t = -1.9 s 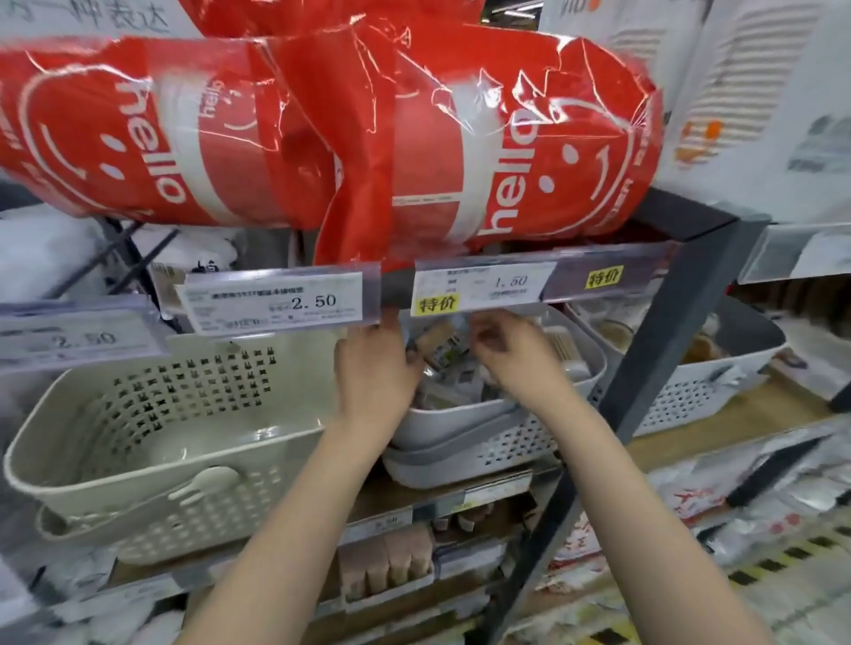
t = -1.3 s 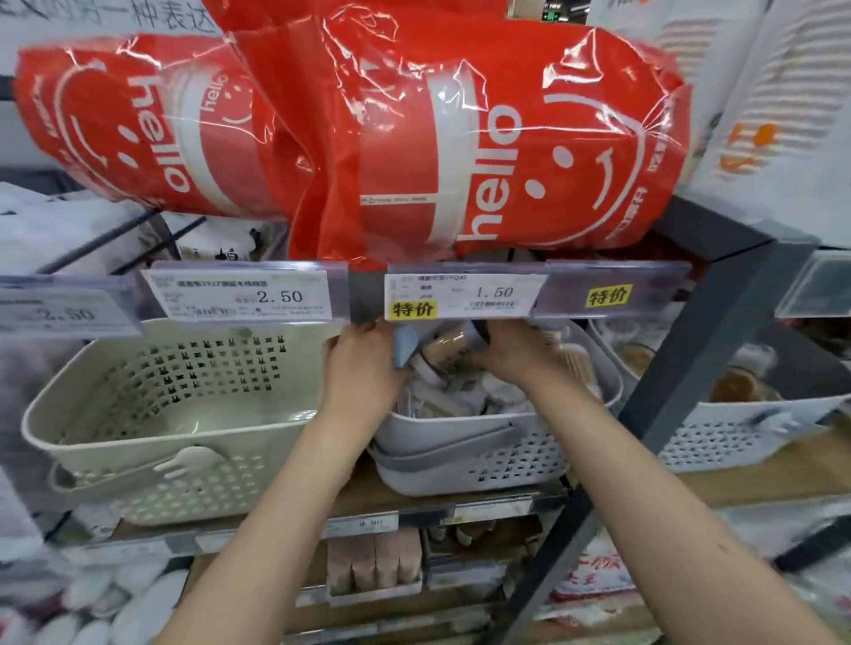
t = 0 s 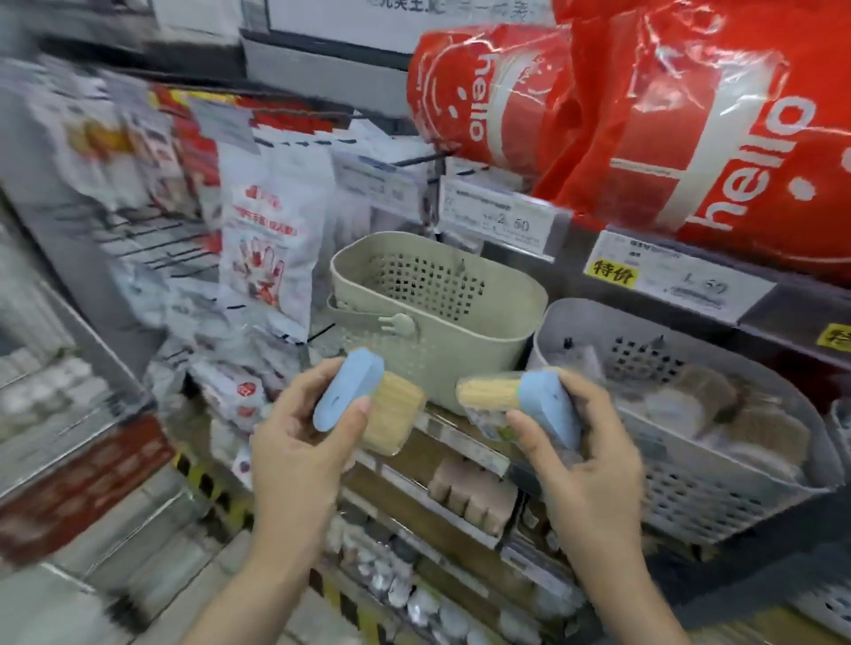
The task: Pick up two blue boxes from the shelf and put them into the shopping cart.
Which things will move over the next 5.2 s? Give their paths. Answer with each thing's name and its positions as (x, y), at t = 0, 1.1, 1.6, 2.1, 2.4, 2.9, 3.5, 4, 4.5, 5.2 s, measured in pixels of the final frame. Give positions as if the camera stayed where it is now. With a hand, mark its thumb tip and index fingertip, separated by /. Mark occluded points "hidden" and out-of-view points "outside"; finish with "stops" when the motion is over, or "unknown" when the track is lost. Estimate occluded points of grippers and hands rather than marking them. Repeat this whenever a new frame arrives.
blue-lidded toothpick box: (370, 403) outside outside outside outside outside outside stops
blue-lidded toothpick box: (521, 406) outside outside outside outside outside outside stops
left hand: (365, 399)/(354, 360) outside outside outside outside outside outside outside outside outside/(2, 528)
right hand: (506, 412)/(542, 379) outside outside outside/(3, 400) outside/(1, 427) outside outside (15, 434)/(7, 436) outside (128, 517)/(123, 512)

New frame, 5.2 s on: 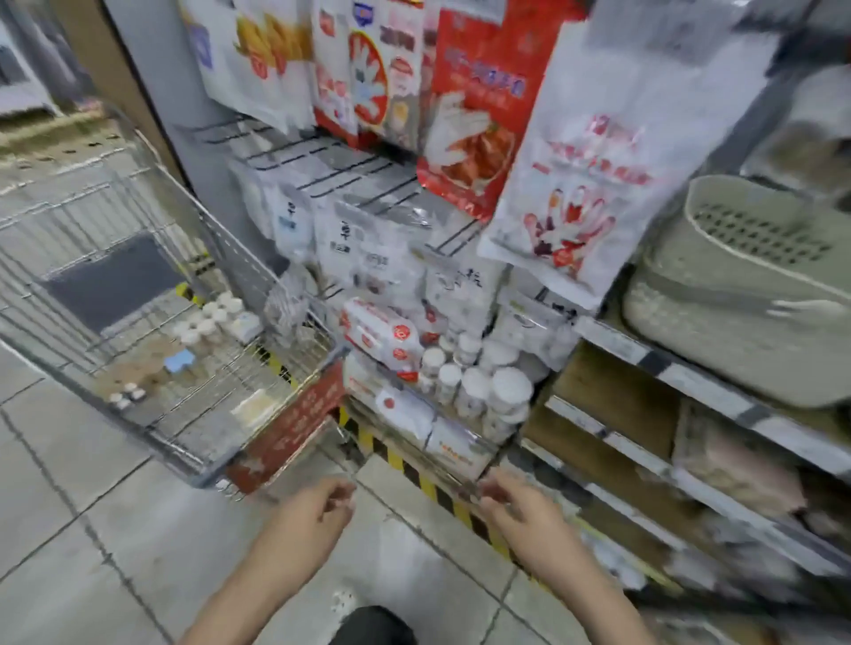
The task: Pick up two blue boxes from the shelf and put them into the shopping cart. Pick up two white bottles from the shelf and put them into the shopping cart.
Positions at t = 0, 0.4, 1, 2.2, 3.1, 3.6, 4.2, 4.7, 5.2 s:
white heart-shaped bottle: hidden hidden hidden hidden outside outside outside outside (219, 483)
white heart-shaped bottle: hidden hidden hidden hidden outside outside outside outside (378, 402)
left hand: (354, 498)/(363, 491) outside/(787, 641) outside outside outside outside outside (828, 501)/(774, 421) (271, 495)/(220, 462)
right hand: (480, 495)/(467, 487) outside outside outside outside outside outside (821, 450)/outside (374, 431)/(378, 363)

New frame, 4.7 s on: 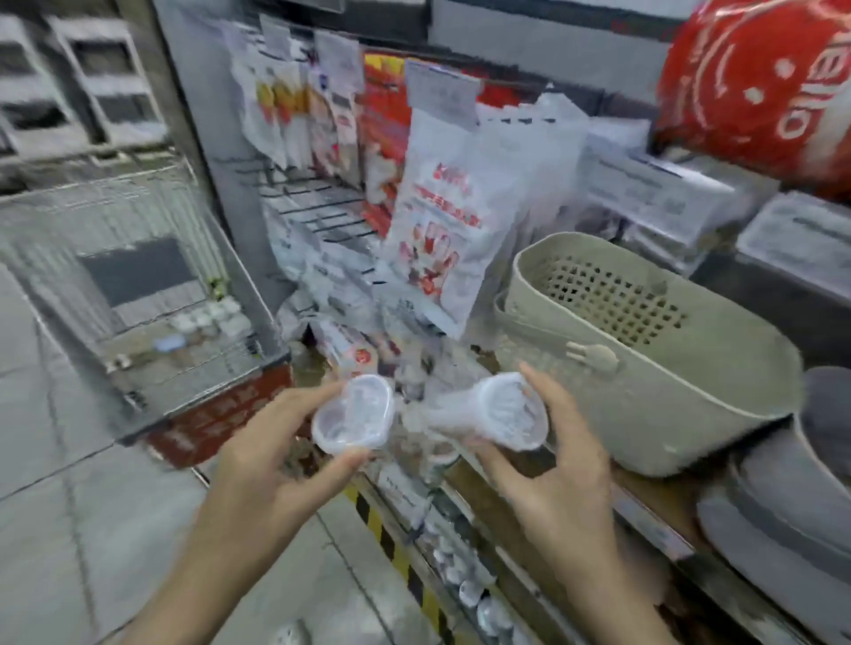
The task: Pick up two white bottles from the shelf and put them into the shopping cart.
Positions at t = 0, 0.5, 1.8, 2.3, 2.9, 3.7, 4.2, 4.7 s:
white heart-shaped bottle: (356, 415) outside (207, 351) (235, 371) (240, 375) (237, 379) (237, 379) hidden
white heart-shaped bottle: (489, 411) (164, 352) (225, 332) (242, 361) (243, 361) (225, 330) (214, 312) hidden
left hand: (371, 450)/(363, 382) (42, 401)/(9, 363) (220, 356)/(206, 353) (243, 380)/(237, 370) (243, 380)/(243, 377) (189, 374)/(193, 373) (186, 332)/(197, 329) (330, 424)/(355, 414)
right hand: (460, 438)/(499, 373) (176, 385)/(188, 327) (245, 348)/(235, 334) (257, 378)/(254, 368) (257, 376)/(254, 369) (235, 352)/(234, 351) (257, 350)/(262, 347) (391, 531)/(407, 511)

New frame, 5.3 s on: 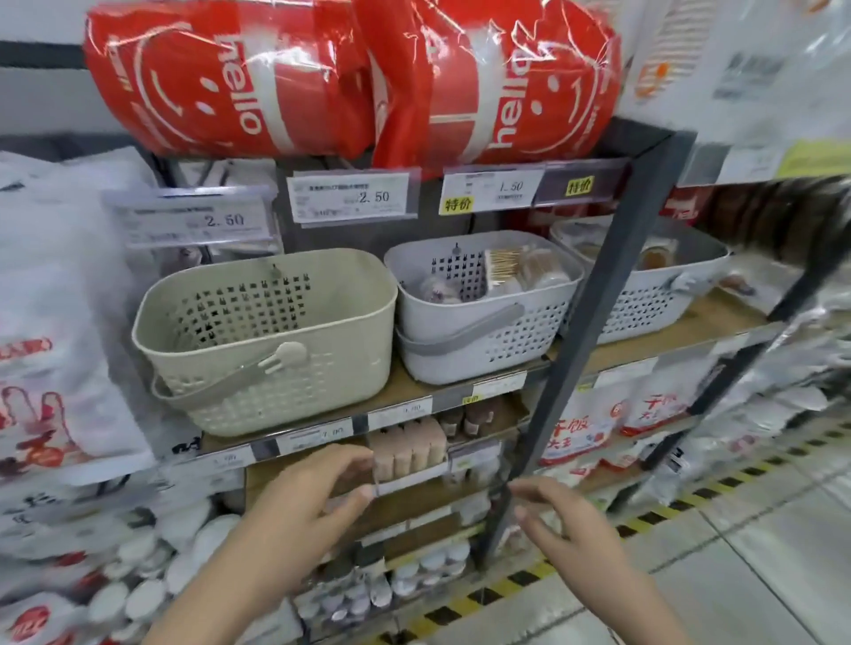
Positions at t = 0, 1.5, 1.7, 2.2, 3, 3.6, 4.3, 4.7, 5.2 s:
round white cotton swab bottle: (439, 289) (449, 307) (452, 301) (469, 263) (494, 339) outside hidden hidden outside
round white cotton swab bottle: (544, 269) (526, 256) (524, 252) (536, 235) (600, 274) outside hidden outside outside
left hand: (379, 481)/(390, 453) (463, 294)/(453, 284) (474, 293)/(455, 270) (476, 238)/(466, 219) (532, 350)/(456, 312) unknown
right hand: (510, 501)/(498, 481) (513, 276)/(535, 240) (506, 271)/(529, 244) (513, 263)/(536, 228) (551, 332)/(568, 258) outside unknown

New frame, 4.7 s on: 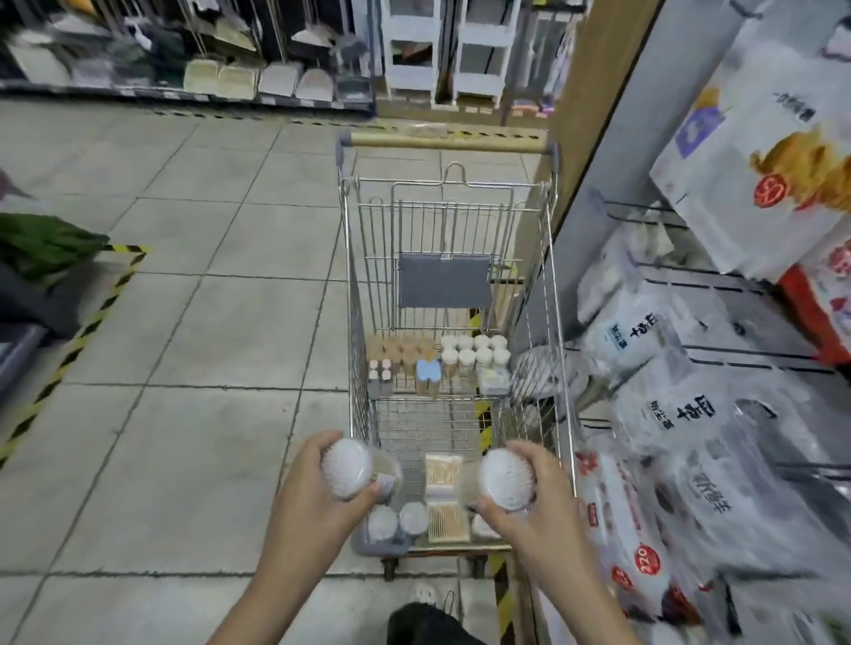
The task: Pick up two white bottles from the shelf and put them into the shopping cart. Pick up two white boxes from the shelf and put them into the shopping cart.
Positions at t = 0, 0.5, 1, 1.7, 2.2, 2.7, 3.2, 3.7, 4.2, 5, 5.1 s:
round white cotton swab bottle: (359, 471) (397, 463) (391, 481) (390, 487) (389, 486) (381, 487) (381, 487) hidden hidden hidden hidden
round white cotton swab bottle: (497, 480) (439, 456) (416, 481) (413, 491) (413, 493) (409, 489) (409, 489) (409, 489) hidden hidden hidden
left hand: (390, 485)/(344, 432) (410, 473)/(394, 437) (400, 489)/(383, 459) (387, 497)/(376, 462) (386, 495)/(377, 466) (393, 490)/(387, 477) (376, 500)/(391, 485) outside unknown
right hand: (471, 500)/(500, 448) (429, 476)/(446, 441) (407, 493)/(421, 464) (413, 495)/(411, 471) (408, 496)/(417, 475) (422, 488)/(427, 477) (455, 551)/(455, 530) outside unknown

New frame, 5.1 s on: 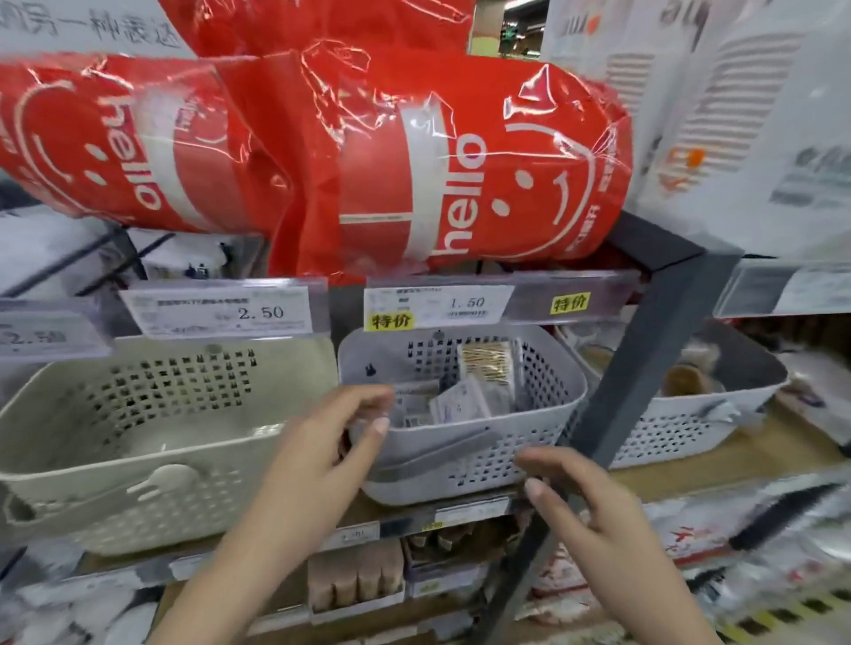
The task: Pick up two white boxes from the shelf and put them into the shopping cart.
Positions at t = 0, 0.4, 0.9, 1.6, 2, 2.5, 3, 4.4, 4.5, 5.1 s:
flat white cotton swab pack: (487, 368) (487, 368) (490, 358) (450, 353) (399, 344) (317, 386) outside hidden hidden outside
flat white cotton swab pack with label: (461, 402) (461, 402) (459, 399) (457, 395) (459, 383) (462, 384) (388, 569) outside outside outside
left hand: (387, 417)/(404, 393) (420, 328)/(416, 327) (493, 347)/(482, 344) (440, 330)/(440, 331) (375, 325)/(372, 301) (285, 376)/(297, 377) outside unknown
right hand: (525, 481)/(506, 459) (478, 372)/(479, 363) (460, 415)/(493, 407) (476, 395)/(481, 396) (487, 349)/(470, 352) (488, 332)/(484, 335) (383, 477)/(373, 487) outside outside outside

